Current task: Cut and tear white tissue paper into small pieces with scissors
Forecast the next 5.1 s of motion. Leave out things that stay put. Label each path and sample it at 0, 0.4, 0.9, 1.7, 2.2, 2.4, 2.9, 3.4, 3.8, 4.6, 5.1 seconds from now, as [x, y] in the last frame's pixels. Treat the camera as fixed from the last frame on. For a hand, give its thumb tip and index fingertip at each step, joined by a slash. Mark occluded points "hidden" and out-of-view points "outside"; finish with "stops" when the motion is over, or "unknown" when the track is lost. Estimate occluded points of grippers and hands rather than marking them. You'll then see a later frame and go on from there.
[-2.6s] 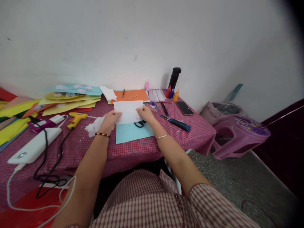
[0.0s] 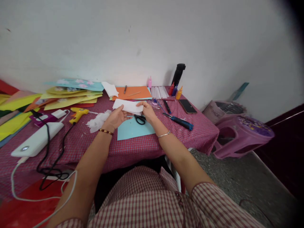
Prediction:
white tissue paper: [128, 106] [126, 106] [126, 110] [133, 113] [134, 113] [132, 118] [104, 106] [105, 106] [98, 102] [96, 105] [105, 103]
black-handled scissors: [138, 118] [138, 118] [138, 118] [138, 118] [138, 118] [138, 118] [133, 115] [137, 114] [118, 117] [113, 120] [115, 117]
left hand: [124, 105]/[131, 107] [124, 108]/[127, 107] [130, 114]/[130, 111] [133, 119]/[132, 115] [133, 120]/[134, 115] [133, 118]/[132, 116] [104, 105]/[102, 102] [104, 105]/[103, 102] [97, 102]/[96, 99] [95, 105]/[93, 101] [106, 104]/[104, 98]
right hand: [139, 108]/[137, 106] [140, 107]/[138, 101] [132, 108]/[132, 107] [133, 108]/[135, 106] [134, 108]/[134, 107] [131, 112]/[132, 111] [139, 120]/[136, 115] [140, 113]/[139, 108] [131, 119]/[129, 113] [130, 119]/[125, 117] [129, 116]/[124, 118]

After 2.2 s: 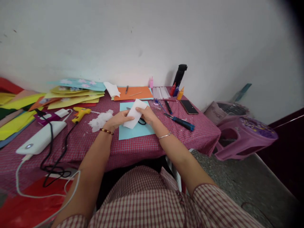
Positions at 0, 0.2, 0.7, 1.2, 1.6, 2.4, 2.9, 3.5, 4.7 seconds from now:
white tissue paper: [135, 113] [133, 118] [106, 106] [107, 106] [100, 103] [98, 105] [107, 104] [107, 104] [114, 104]
black-handled scissors: [142, 121] [142, 121] [134, 115] [138, 114] [119, 117] [114, 120] [116, 117] [121, 118] [126, 115]
left hand: [134, 120]/[135, 116] [135, 118]/[133, 116] [106, 105]/[104, 102] [106, 105]/[104, 102] [99, 102]/[98, 99] [97, 105]/[95, 101] [108, 104]/[106, 99] [108, 104]/[106, 99] [119, 106]/[118, 103]
right hand: [135, 109]/[136, 107] [132, 112]/[133, 111] [140, 120]/[137, 115] [141, 113]/[140, 109] [133, 119]/[130, 114] [131, 119]/[126, 118] [131, 116]/[126, 118] [131, 115]/[127, 117] [131, 113]/[128, 119]

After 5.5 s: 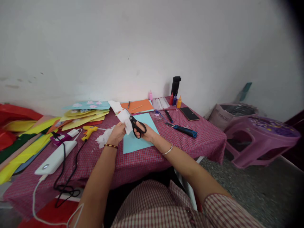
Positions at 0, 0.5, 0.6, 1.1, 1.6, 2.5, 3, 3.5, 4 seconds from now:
white tissue paper: [125, 120] [121, 123] [120, 122] [129, 123] [131, 127] [129, 133] [130, 135] [130, 138] [132, 130]
black-handled scissors: [135, 124] [143, 118] [143, 122] [144, 129] stops
left hand: [130, 123]/[130, 122] [125, 121]/[123, 120] [123, 121]/[121, 120] [132, 125]/[130, 122] [133, 129]/[132, 127] [131, 122]/[129, 124] [132, 124]/[130, 126] [133, 125]/[131, 127] [119, 119]/[120, 118]
right hand: [135, 122]/[134, 126] [142, 123]/[144, 120] [145, 124]/[145, 121] [131, 119]/[132, 113] [136, 121]/[133, 117] [134, 123]/[133, 125] [136, 124]/[133, 118] [134, 127]/[131, 124] [148, 115]/[147, 114]

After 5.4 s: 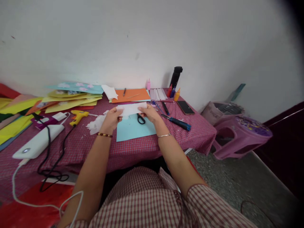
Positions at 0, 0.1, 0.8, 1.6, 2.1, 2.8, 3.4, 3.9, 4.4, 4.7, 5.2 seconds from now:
white tissue paper: [131, 109] [131, 110] [129, 108] [125, 109] [119, 110] [114, 108] [99, 110] [96, 110] [97, 109] stops
black-handled scissors: [141, 118] [141, 118] [141, 118] [141, 118] [141, 118] [141, 118] [137, 115] [143, 102] [108, 120] [104, 122] [104, 122]
left hand: [124, 111]/[122, 111] [122, 112]/[122, 110] [117, 111]/[117, 109] [108, 106]/[109, 112] [108, 106]/[105, 105] [124, 111]/[122, 111] [102, 109]/[100, 109] [100, 110]/[95, 112] [97, 109]/[94, 111] [96, 109]/[92, 111] [94, 108]/[91, 110]
right hand: [137, 109]/[140, 108] [138, 109]/[139, 108] [139, 108]/[140, 107] [140, 110]/[141, 111] [138, 116]/[132, 115] [134, 120]/[126, 118] [140, 119]/[142, 113] [147, 101]/[145, 103] [131, 118]/[124, 117] stops

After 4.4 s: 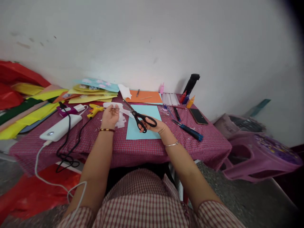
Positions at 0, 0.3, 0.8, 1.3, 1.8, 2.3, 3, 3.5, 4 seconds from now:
white tissue paper: [113, 105] [112, 105] [111, 104] [110, 104] [108, 104] [114, 103] [117, 104] [120, 105] [126, 108]
black-handled scissors: [138, 117] [135, 118] [135, 118] [134, 117] [131, 119] [131, 119] [131, 116] [131, 117] [135, 116]

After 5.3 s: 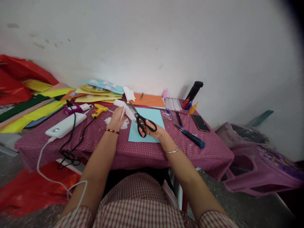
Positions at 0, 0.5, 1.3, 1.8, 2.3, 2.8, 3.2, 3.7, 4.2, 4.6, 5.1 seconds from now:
white tissue paper: [125, 108] [125, 107] [125, 106] [129, 107] [134, 112] [130, 114] [130, 113] [130, 114] [133, 116] stops

